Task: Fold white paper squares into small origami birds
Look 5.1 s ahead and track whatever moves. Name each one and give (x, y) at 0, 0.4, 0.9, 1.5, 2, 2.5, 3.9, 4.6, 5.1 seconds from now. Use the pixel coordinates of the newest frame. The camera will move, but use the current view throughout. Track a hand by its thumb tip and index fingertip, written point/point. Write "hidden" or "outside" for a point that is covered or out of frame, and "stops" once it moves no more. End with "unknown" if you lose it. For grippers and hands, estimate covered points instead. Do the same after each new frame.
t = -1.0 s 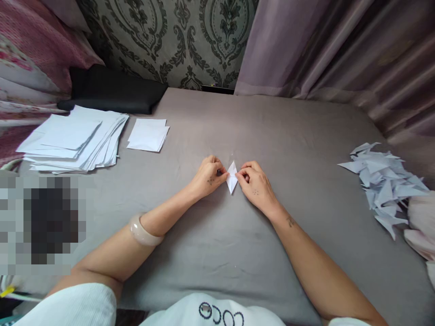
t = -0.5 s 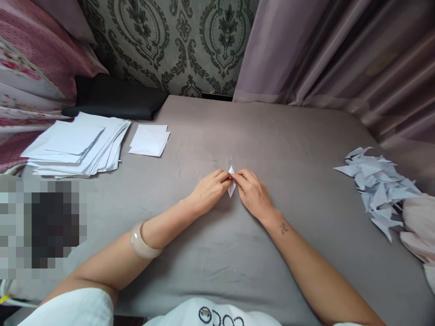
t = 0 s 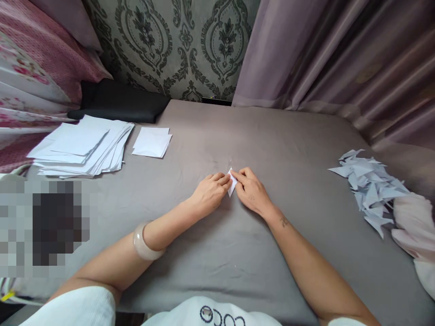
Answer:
folded white origami paper: (232, 182) (231, 183) (230, 182) (234, 182) (238, 176) (235, 180) (236, 187) stops
left hand: (222, 190)/(232, 183) (220, 190)/(232, 185) (220, 180)/(223, 185) (231, 179)/(227, 181) (236, 178)/(231, 170) (225, 180)/(232, 174) (230, 185)/(230, 187) (232, 185)/(235, 186) (227, 197)/(238, 188)
right hand: (240, 181)/(230, 172) (241, 188)/(230, 183) (240, 189)/(228, 184) (243, 184)/(242, 171) (240, 182)/(236, 178) (242, 191)/(231, 187) (240, 185)/(240, 189) (240, 186)/(238, 185) (242, 190)/(234, 181)

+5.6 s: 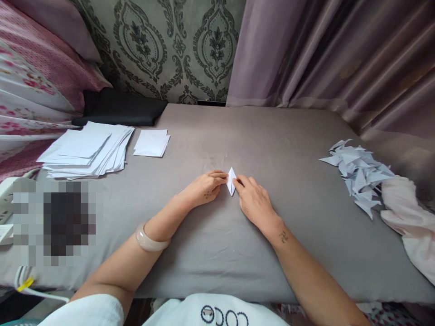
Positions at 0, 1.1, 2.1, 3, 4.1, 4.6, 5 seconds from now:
folded white origami paper: (232, 181) (237, 173) (233, 167) (238, 174) (234, 178) (235, 181) (236, 183)
left hand: (217, 185)/(231, 184) (233, 176)/(229, 176) (232, 171)/(230, 169) (234, 174)/(234, 171) (236, 177)/(231, 167) (240, 181)/(238, 180) (241, 183)/(240, 182)
right hand: (243, 190)/(231, 182) (240, 175)/(238, 170) (242, 177)/(238, 174) (242, 173)/(237, 173) (237, 177)/(235, 175) (240, 175)/(240, 172) (239, 180)/(237, 174)

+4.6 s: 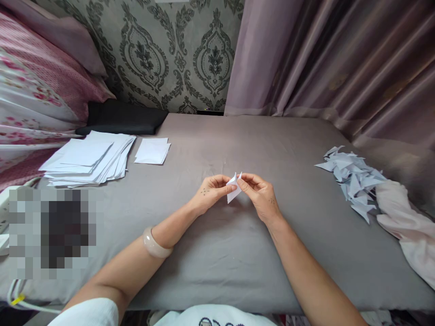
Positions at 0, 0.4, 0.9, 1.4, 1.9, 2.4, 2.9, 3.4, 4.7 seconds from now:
folded white origami paper: (234, 187) (235, 189) (236, 189) (237, 190) (236, 195) (237, 198) (234, 201) (227, 185) (227, 188)
left hand: (239, 187)/(236, 186) (239, 189)/(238, 188) (241, 187)/(239, 190) (239, 188)/(240, 191) (241, 189)/(238, 194) (240, 192)/(239, 196) (239, 197)/(232, 200) (231, 179)/(231, 182) (224, 185)/(227, 179)
right hand: (239, 181)/(238, 178) (237, 186)/(235, 180) (238, 182)/(236, 181) (238, 183)/(240, 188) (239, 183)/(241, 191) (237, 181)/(236, 184) (234, 183)/(234, 185) (237, 178)/(236, 175) (235, 193)/(226, 186)

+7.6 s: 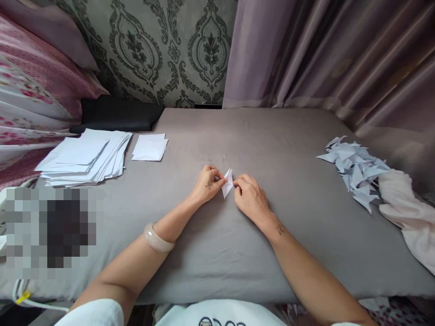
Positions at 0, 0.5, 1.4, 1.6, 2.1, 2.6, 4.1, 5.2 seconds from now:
left hand: (226, 180)/(223, 181) (233, 177)/(227, 169) (227, 180)/(228, 180) (226, 185)/(227, 187) (224, 182)/(224, 185) (225, 182)/(223, 184) (220, 193)/(228, 187) (225, 182)/(225, 179)
right hand: (240, 187)/(232, 187) (234, 180)/(233, 177) (241, 179)/(234, 180) (237, 185)/(232, 187) (235, 182)/(234, 186) (234, 181)/(237, 187) (231, 181)/(226, 177) (235, 186)/(233, 186)

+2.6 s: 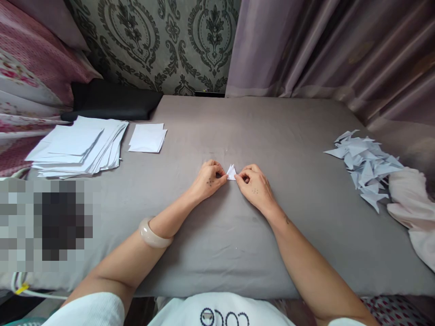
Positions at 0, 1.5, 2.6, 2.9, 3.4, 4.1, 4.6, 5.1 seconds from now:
left hand: (227, 177)/(225, 179) (221, 188)/(230, 182) (227, 176)/(227, 173) (226, 177)/(225, 175) (226, 179)/(231, 178) (225, 174)/(226, 177) (222, 176)/(227, 175) (221, 175)/(225, 167)
right hand: (237, 176)/(239, 182) (233, 176)/(228, 171) (237, 181)/(235, 181) (240, 185)/(231, 185) (235, 184)/(231, 178) (234, 177)/(232, 177) (241, 178)/(235, 173) (246, 174)/(241, 168)

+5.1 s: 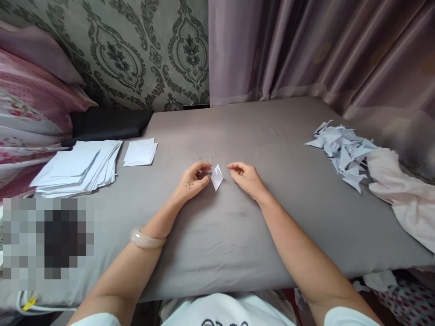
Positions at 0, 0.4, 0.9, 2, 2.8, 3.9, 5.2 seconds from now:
left hand: (208, 176)/(212, 168) (218, 176)/(216, 177) (217, 176)/(220, 178) (218, 176)/(221, 176) (217, 175)/(221, 177) stops
right hand: (231, 173)/(227, 168) (226, 179)/(222, 176) (221, 177)/(219, 177) (214, 171)/(219, 176) (213, 173)/(218, 177) (215, 174)/(220, 177) (219, 173)/(221, 178)

